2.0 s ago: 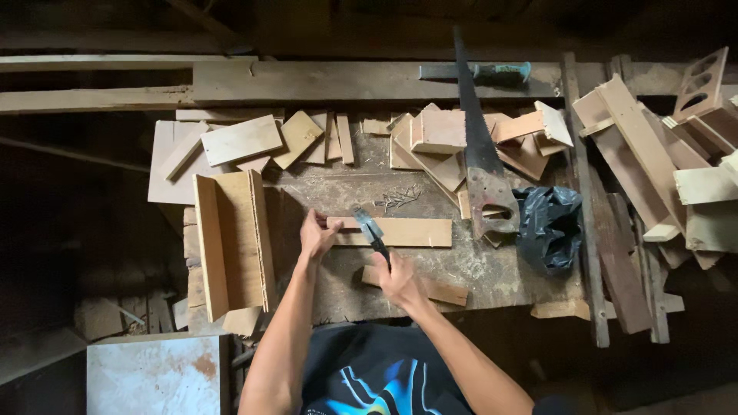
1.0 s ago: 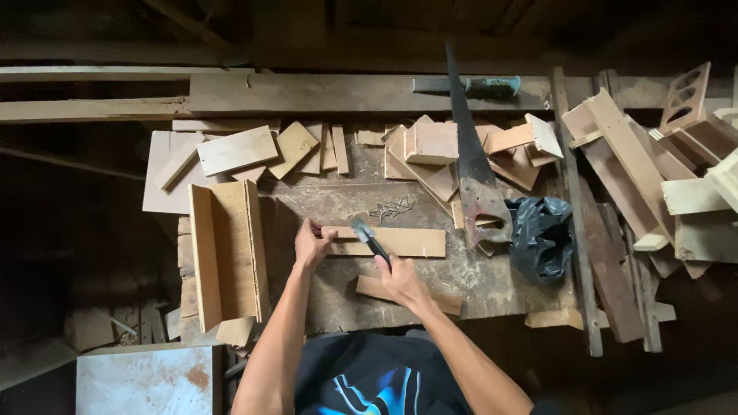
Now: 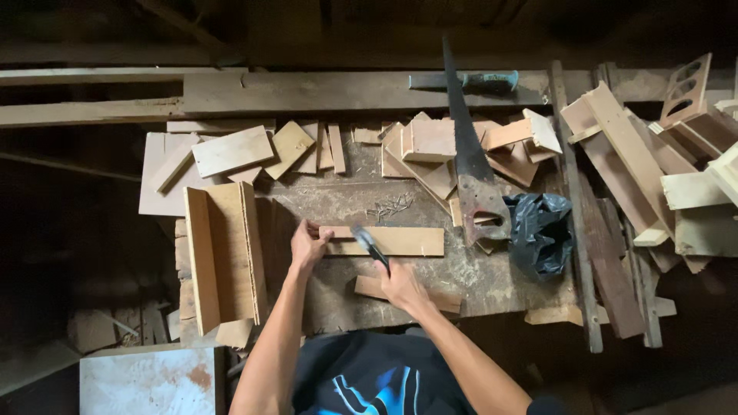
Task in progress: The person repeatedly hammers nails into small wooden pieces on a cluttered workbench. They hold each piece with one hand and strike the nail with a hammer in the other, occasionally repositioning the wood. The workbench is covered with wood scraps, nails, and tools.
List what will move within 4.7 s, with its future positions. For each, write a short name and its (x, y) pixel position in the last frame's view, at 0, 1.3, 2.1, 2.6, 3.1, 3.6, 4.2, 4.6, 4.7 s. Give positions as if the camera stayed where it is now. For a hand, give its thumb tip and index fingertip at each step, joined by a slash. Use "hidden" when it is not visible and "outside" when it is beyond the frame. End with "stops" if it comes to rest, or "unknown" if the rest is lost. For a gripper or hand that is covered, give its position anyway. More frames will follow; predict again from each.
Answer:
claw hammer with black handle: (375, 252) (406, 253) (379, 250) (375, 250) (382, 243) (373, 242) (385, 253) (395, 264) (397, 264)
left hand: (331, 232)/(318, 230) (359, 243)/(344, 218) (339, 229)/(315, 223) (334, 233)/(324, 241) (333, 233)/(320, 241) (328, 230)/(320, 238) (347, 243)/(344, 223) stops
right hand: (376, 260)/(387, 270) (408, 266)/(413, 283) (383, 262)/(390, 280) (378, 261)/(383, 270) (386, 254)/(393, 266) (378, 254)/(384, 263) (390, 264)/(395, 278) (401, 276)/(407, 292) (404, 275)/(411, 292)

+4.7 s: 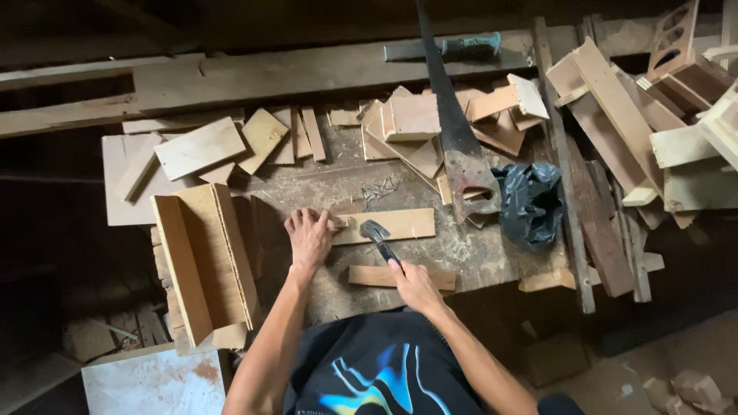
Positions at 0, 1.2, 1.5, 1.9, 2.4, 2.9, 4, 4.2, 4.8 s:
claw hammer with black handle: (385, 250) (437, 242) (441, 241) (447, 244) (457, 232) (467, 230) (420, 244) stops
left hand: (333, 230)/(327, 215) (388, 243)/(382, 211) (392, 239)/(378, 210) (396, 242)/(382, 213) (430, 239)/(422, 218) (438, 237)/(445, 218) (322, 246)/(317, 233) (329, 245)/(325, 228) (337, 237)/(311, 217)
right hand: (393, 262)/(401, 277) (443, 256)/(439, 277) (446, 254)/(442, 275) (453, 258)/(447, 279) (460, 243)/(455, 264) (472, 242)/(463, 263) (423, 254)/(423, 276) (422, 249)/(419, 269) (415, 255)/(424, 272)

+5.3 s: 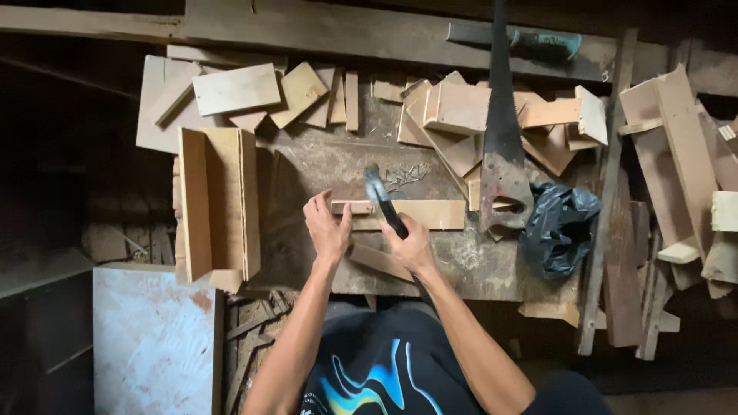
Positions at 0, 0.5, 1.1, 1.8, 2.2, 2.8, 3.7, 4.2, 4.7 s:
claw hammer with black handle: (391, 214) (364, 173) (429, 226) (452, 244) (449, 243) (448, 247) (444, 243) stops
short narrow wooden strip: (352, 101) (333, 112) (362, 211) (398, 235) (400, 232) (400, 227) (401, 224) (399, 224) (372, 238)
left hand: (348, 206)/(328, 190) (342, 140)/(327, 135) (345, 232)/(342, 221) (378, 255)/(377, 239) (377, 246)/(376, 232) (379, 241)/(372, 230) (382, 237)/(382, 225) (377, 234)/(380, 222) (350, 247)/(355, 233)
right hand: (383, 223)/(391, 228) (358, 184)/(370, 183) (421, 238)/(432, 239) (444, 256)/(449, 257) (442, 257)/(446, 260) (440, 258)/(444, 262) (437, 256)/(443, 264) (436, 255)/(440, 258) (434, 252)/(438, 259)

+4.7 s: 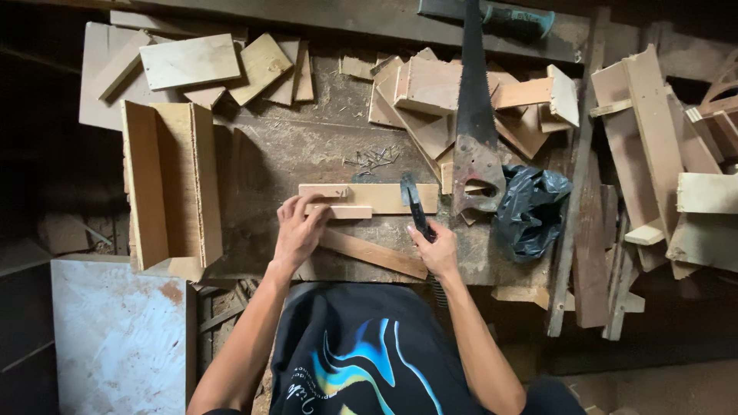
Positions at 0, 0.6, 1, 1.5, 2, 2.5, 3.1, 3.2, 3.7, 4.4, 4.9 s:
claw hammer with black handle: (419, 214) (385, 218) (397, 220) (402, 222) (416, 219) (412, 216) (412, 209) (413, 209) (414, 206) (413, 205) (406, 207)
short narrow wooden strip: (344, 212) (328, 215) (331, 211) (340, 212) (379, 199) (378, 194) (377, 194) (377, 195) (378, 190) (376, 191) (373, 198)
left hand: (323, 224)/(328, 209) (308, 224)/(305, 207) (302, 219)/(306, 206) (320, 227)/(318, 212) (350, 205)/(363, 189) (356, 200)/(360, 185) (360, 201)/(357, 186) (360, 201)/(357, 186) (362, 203)/(356, 184) (361, 202)/(359, 186) (360, 214)/(359, 202)
right hand: (410, 229)/(414, 236) (381, 235)/(390, 239) (391, 236)/(400, 244) (396, 238)/(404, 246) (406, 233)/(413, 245) (405, 231)/(410, 241) (405, 225)/(410, 238) (406, 225)/(410, 236) (406, 221)/(410, 231) (405, 221)/(409, 231) (399, 220)/(404, 233)

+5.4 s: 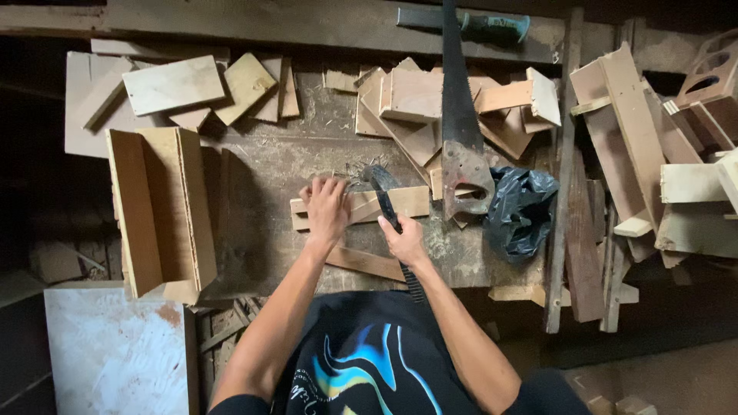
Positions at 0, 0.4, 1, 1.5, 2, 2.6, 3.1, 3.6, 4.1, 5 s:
claw hammer with black handle: (387, 207) (396, 215) (417, 229) (415, 237) (413, 242) (409, 238) (388, 227) (399, 231) (409, 231) (406, 232)
short narrow wooden strip: (360, 212) (360, 212) (360, 212) (377, 210) (375, 206) (368, 207) stops
left hand: (351, 194)/(346, 180) (347, 178)/(347, 177) (347, 204)/(343, 198) (372, 229)/(371, 224) (378, 213)/(377, 211) (352, 222)/(348, 211) (353, 213)/(347, 206) (364, 226)/(349, 213) (369, 244)/(364, 246) (338, 224)/(341, 224)
right hand: (380, 220)/(386, 234) (387, 227)/(392, 243) (406, 237)/(411, 253) (405, 249)/(413, 265) (405, 257)/(411, 270) (401, 251)/(407, 263) (382, 232)/(384, 247) (395, 237)/(395, 251) (405, 240)/(403, 253) (403, 243)/(402, 256)

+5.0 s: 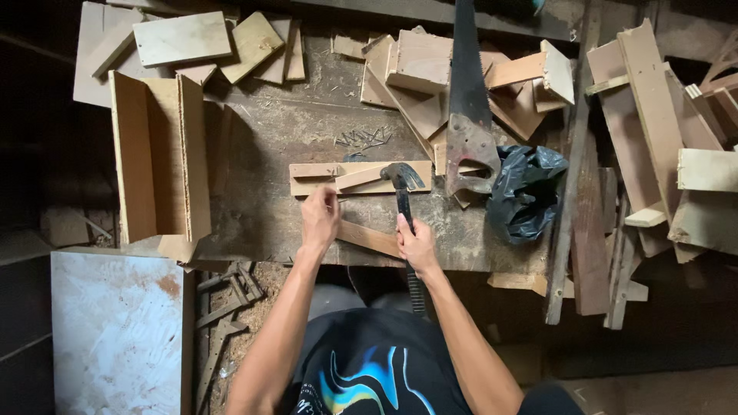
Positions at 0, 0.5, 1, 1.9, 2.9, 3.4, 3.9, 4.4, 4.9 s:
claw hammer with black handle: (404, 206) (398, 207) (395, 206) (373, 209) (356, 205) (359, 204) (377, 210) (367, 205) (367, 207)
small metal nail: (338, 191) (342, 189) (340, 186) (338, 180) stops
left hand: (333, 194)/(336, 194) (341, 193)/(340, 187) (320, 202)/(318, 197) (341, 187)/(337, 180) (334, 185)/(325, 178) (337, 183)/(328, 180) (331, 195)/(320, 171) (335, 197)/(326, 175) (334, 191)/(325, 179)
right hand: (400, 217)/(398, 232) (395, 219)/(394, 234) (391, 218)/(391, 233) (368, 219)/(368, 233) (358, 213)/(365, 227) (364, 214)/(369, 225) (381, 219)/(380, 238) (371, 216)/(373, 235) (371, 218)/(373, 235)

